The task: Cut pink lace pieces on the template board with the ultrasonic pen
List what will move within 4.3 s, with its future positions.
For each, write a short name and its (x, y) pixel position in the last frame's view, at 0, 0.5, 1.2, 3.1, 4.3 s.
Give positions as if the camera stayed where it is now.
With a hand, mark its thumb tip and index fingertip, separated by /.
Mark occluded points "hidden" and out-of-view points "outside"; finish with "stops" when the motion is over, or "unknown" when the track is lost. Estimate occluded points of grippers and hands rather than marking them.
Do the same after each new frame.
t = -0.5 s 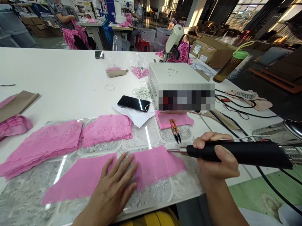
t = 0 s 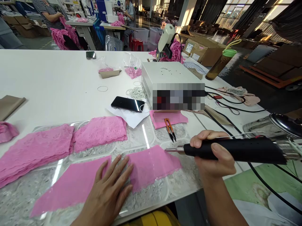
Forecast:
black ultrasonic cutting pen: (235, 150) (244, 157) (254, 160) hidden hidden
pink lace piece: (71, 185) (71, 185) (71, 185) (96, 186) (79, 184)
left hand: (126, 181)/(134, 165) (126, 180)/(134, 165) (126, 181)/(134, 165) (55, 197)/(59, 197) (43, 201)/(48, 205)
right hand: (213, 145)/(211, 141) (223, 152)/(219, 146) (230, 154)/(227, 148) unknown

